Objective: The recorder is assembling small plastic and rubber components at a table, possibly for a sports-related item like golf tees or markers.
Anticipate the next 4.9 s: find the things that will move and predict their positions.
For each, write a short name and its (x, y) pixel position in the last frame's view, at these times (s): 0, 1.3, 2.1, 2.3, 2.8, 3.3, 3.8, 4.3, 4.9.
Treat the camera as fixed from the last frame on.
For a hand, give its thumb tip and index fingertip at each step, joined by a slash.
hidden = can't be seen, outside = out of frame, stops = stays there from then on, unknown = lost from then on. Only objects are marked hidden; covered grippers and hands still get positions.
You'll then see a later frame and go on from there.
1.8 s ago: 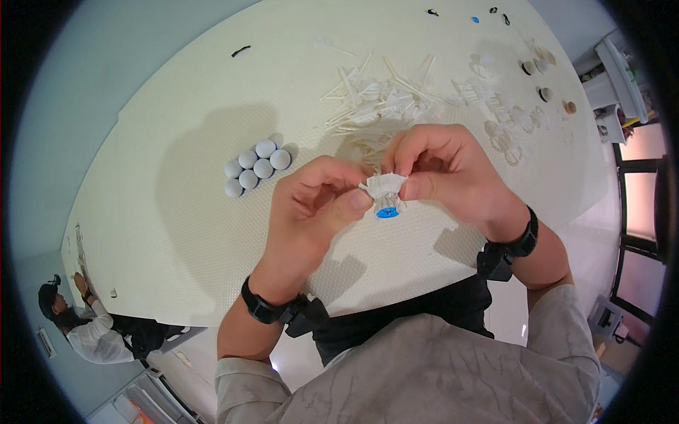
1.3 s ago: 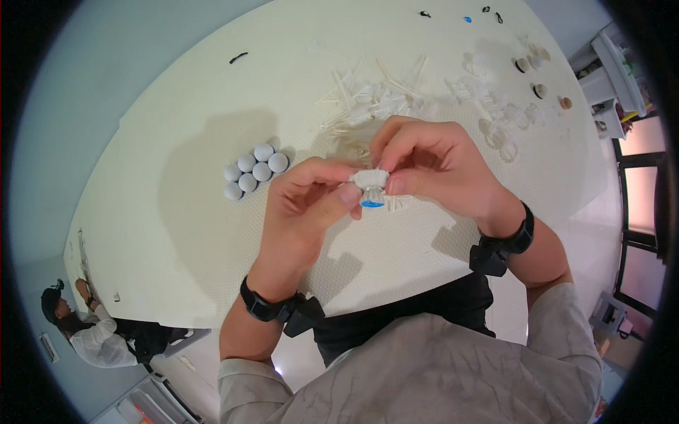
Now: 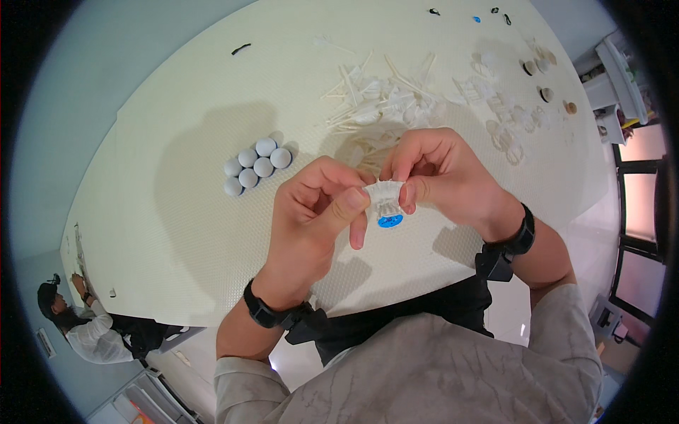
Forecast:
white plastic shuttlecock frame with blue base: (386, 202) (392, 173) (383, 166) (382, 137) (584, 128) (580, 132) stops
cluster of white domed shuttlecock heads: (256, 165) (256, 165) (256, 165) (256, 165) (256, 165) (256, 165) (267, 162) (286, 132) (299, 127)
left hand: (360, 188)/(359, 183) (369, 183)/(367, 160) (367, 179)/(367, 147) (355, 165)/(355, 139) (314, 138)/(321, 130) (233, 100)/(227, 93) (287, 158)/(251, 123) (293, 139)/(255, 113) (301, 130)/(291, 97)
right hand: (398, 192)/(402, 178) (404, 179)/(403, 166) (395, 177)/(395, 165) (414, 151)/(419, 141) (582, 127)/(586, 123) (602, 131)/(600, 118) (437, 43)/(398, 51) (418, 52)/(383, 66) (389, 66)/(364, 84)

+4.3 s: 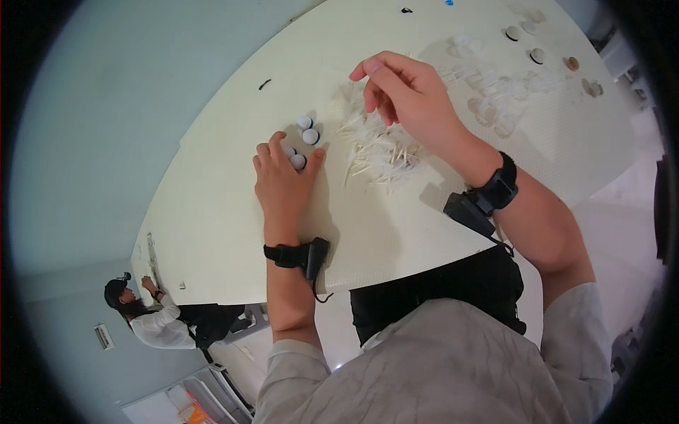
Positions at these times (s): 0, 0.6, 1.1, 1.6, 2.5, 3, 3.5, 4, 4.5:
cluster of white domed shuttlecock heads: (300, 145) (308, 140) (298, 152) (302, 155) (309, 154) (310, 150) (309, 152) (316, 152) (327, 149)
left hand: (317, 149)/(284, 133) (320, 140)/(307, 116) (306, 178)/(292, 128) (315, 171)/(300, 138) (315, 170)/(300, 141) (312, 165)/(300, 140) (312, 169)/(284, 135) (331, 160)/(303, 121) (335, 152)/(333, 133)
right hand: (370, 60)/(352, 80) (354, 79)/(344, 98) (339, 130)/(320, 112) (331, 143)/(307, 128) (336, 145)/(313, 124) (330, 147)/(311, 132) (298, 128)/(288, 119) unknown

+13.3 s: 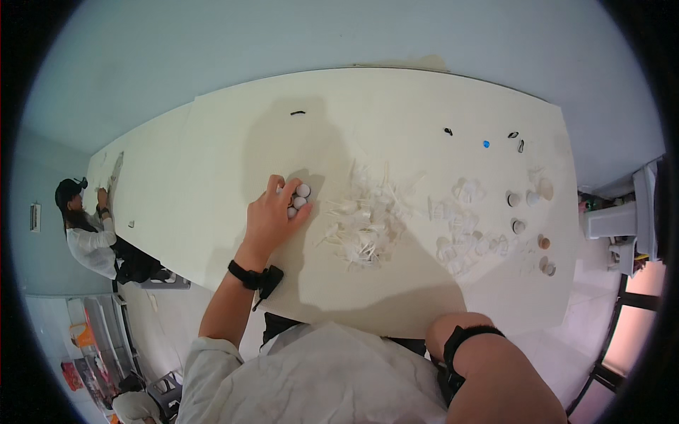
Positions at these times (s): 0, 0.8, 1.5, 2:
left hand: (307, 205)/(299, 178) (307, 201)/(310, 176) (313, 194)/(330, 170) (315, 196)/(330, 170)

